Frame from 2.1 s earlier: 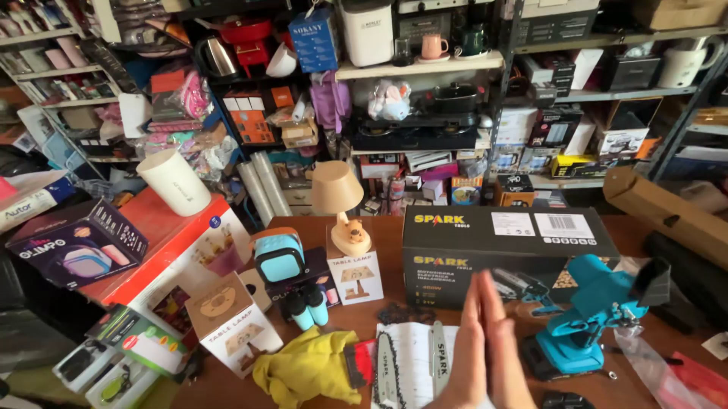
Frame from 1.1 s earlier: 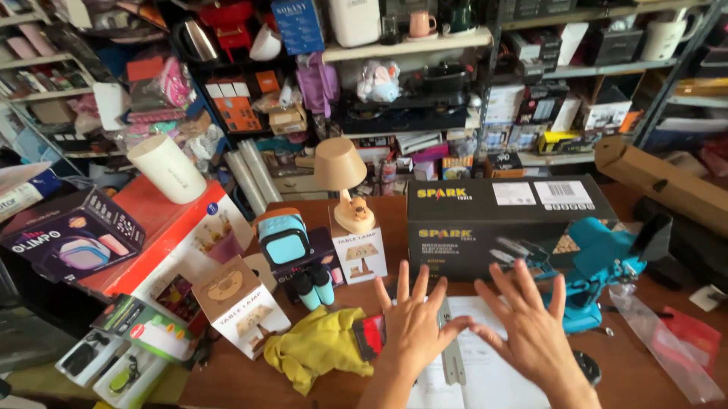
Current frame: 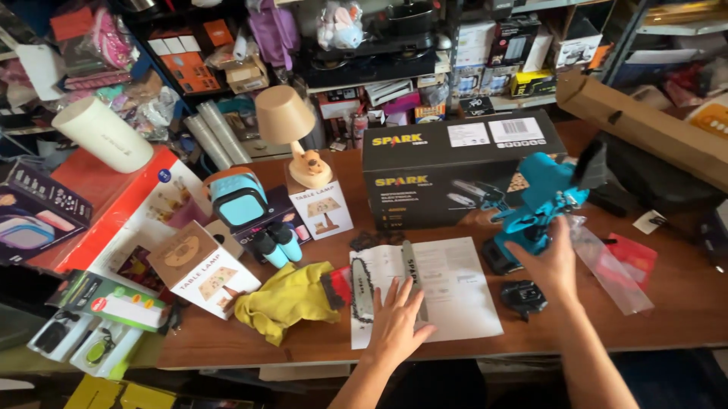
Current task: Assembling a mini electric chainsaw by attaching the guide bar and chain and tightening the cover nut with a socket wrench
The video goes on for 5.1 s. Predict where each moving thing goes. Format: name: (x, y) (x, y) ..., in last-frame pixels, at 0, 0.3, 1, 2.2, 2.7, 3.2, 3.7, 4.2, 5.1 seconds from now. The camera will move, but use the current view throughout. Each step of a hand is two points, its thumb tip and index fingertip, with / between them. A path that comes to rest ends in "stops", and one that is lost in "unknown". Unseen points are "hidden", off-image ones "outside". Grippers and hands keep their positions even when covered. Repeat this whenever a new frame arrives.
teal mini electric chainsaw: (532, 212) (534, 210) (520, 224) (426, 257) (423, 257) (427, 259) (426, 266) (416, 283) (419, 293)
left hand: (432, 327)/(422, 291) (438, 330)/(431, 295) (460, 322)/(430, 266) (387, 235)/(386, 212) (371, 238)/(374, 220) (371, 242)/(374, 223) (366, 248)/(376, 224) (337, 255)/(369, 229) (371, 294)/(444, 276)
right hand: (509, 246)/(539, 222) (520, 232)/(542, 232) (546, 246)/(556, 215) (463, 298)/(480, 269) (508, 333)/(519, 304) (561, 318)/(556, 326) (483, 357)/(508, 284) (457, 355)/(509, 283) (486, 361)/(507, 309)

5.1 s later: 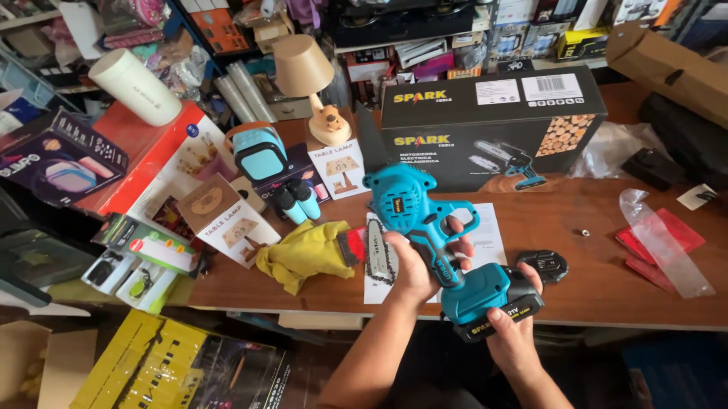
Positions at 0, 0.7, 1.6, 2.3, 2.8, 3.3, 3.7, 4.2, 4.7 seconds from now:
left hand: (384, 241)/(459, 229) (451, 230)/(454, 238) (448, 237)/(458, 238) (443, 229)/(448, 230) (435, 231)/(462, 234) (437, 230)/(449, 239) (440, 222)/(452, 207) (429, 216)/(440, 201) (425, 217)/(434, 209)
right hand: (494, 312)/(522, 266) (493, 316)/(515, 276) (493, 320)/(520, 281) (490, 324)/(526, 286) (489, 325)/(527, 289) (491, 316)/(518, 277) (484, 318)/(525, 267) (475, 317)/(523, 260) (468, 322)/(522, 269)

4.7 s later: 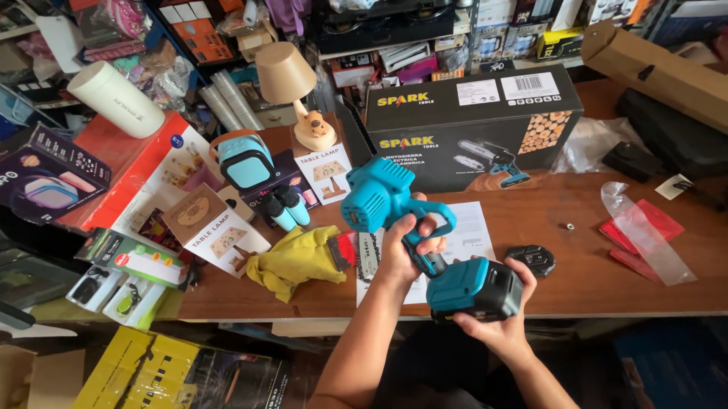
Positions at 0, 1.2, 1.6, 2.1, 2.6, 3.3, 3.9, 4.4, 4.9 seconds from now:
teal mini electric chainsaw: (413, 233) (456, 208) (438, 208) (432, 215) (427, 217) (421, 220) (442, 214) stops
left hand: (413, 217)/(421, 208) (458, 213)/(463, 213) (460, 209)/(460, 208) (452, 208)/(454, 208) (448, 205)/(447, 209) (427, 187)/(431, 200) (460, 194)/(455, 200) (463, 204)/(458, 202) (464, 200)/(452, 204)
right hand: (459, 319)/(509, 263) (479, 270)/(474, 247) (490, 272)/(483, 250) (495, 273)/(476, 246) (496, 267)/(491, 248) (499, 262)/(501, 254) (523, 245)/(508, 261) (535, 241)/(516, 260) (513, 264)/(507, 281)

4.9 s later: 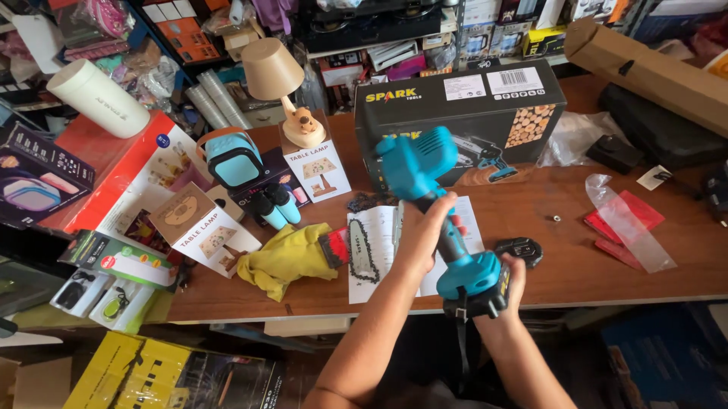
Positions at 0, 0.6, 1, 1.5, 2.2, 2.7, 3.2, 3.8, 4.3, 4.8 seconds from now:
teal mini electric chainsaw: (437, 202) (460, 190) (458, 189) (439, 194) (430, 200) (421, 208) (439, 196) (465, 210) (466, 200) (464, 196)
left hand: (456, 192)/(445, 197) (481, 188)/(457, 180) (476, 193)/(454, 180) (466, 195)/(440, 179) (447, 208)/(435, 196) (442, 217)/(444, 206) (439, 204)/(438, 194) (455, 220)/(464, 193) (470, 229)/(473, 199) (472, 244)/(471, 206)
right hand: (505, 255)/(500, 272) (535, 276)/(475, 250) (533, 288)/(470, 248) (473, 302)/(514, 237) (476, 306)/(519, 238) (464, 310)/(536, 240) (461, 287)/(494, 255) (470, 285)/(467, 259) (473, 285)/(468, 266) (471, 288)/(468, 268)

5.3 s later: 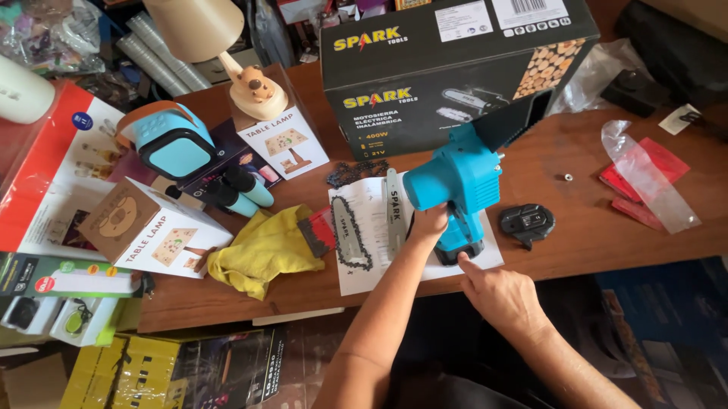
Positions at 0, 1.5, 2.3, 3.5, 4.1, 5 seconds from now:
left hand: (448, 198)/(447, 208) (458, 207)/(452, 212) (463, 235)/(442, 196) (453, 216)/(436, 193) (452, 221)/(432, 191) (467, 211)/(447, 188)
right hand: (469, 281)/(463, 256) (441, 263)/(464, 260) (442, 266)/(463, 256) (441, 265)/(465, 255) (442, 263)/(467, 253) (437, 260)/(463, 251)

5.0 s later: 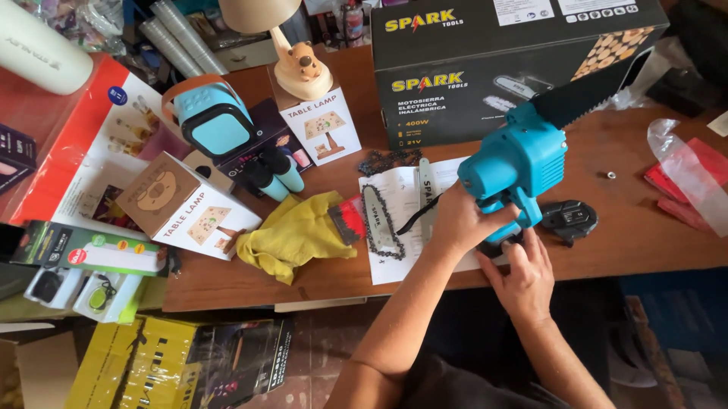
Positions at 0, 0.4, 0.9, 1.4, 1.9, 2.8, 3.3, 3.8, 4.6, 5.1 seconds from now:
teal mini electric chainsaw: (515, 174) (511, 173) (513, 171) (512, 172) (504, 172) (507, 167) (497, 172) (500, 175) (510, 160) (503, 153)
left hand: (516, 206)/(495, 181) (512, 203)/(494, 192) (513, 203)/(494, 188) (513, 202)/(490, 187) (508, 180)/(508, 148) (499, 200)/(500, 167) (498, 203)/(497, 163) (496, 201)/(496, 174) (512, 211)/(512, 171) (523, 183)/(496, 170)
right hand: (477, 255)/(505, 248) (478, 253)/(506, 246) (478, 253)/(508, 246) (478, 255)/(507, 247) (483, 254)/(511, 245) (485, 252)/(514, 248) (483, 253)/(513, 247) (482, 255)/(513, 249) (472, 278)/(503, 251) (480, 204)/(523, 163)

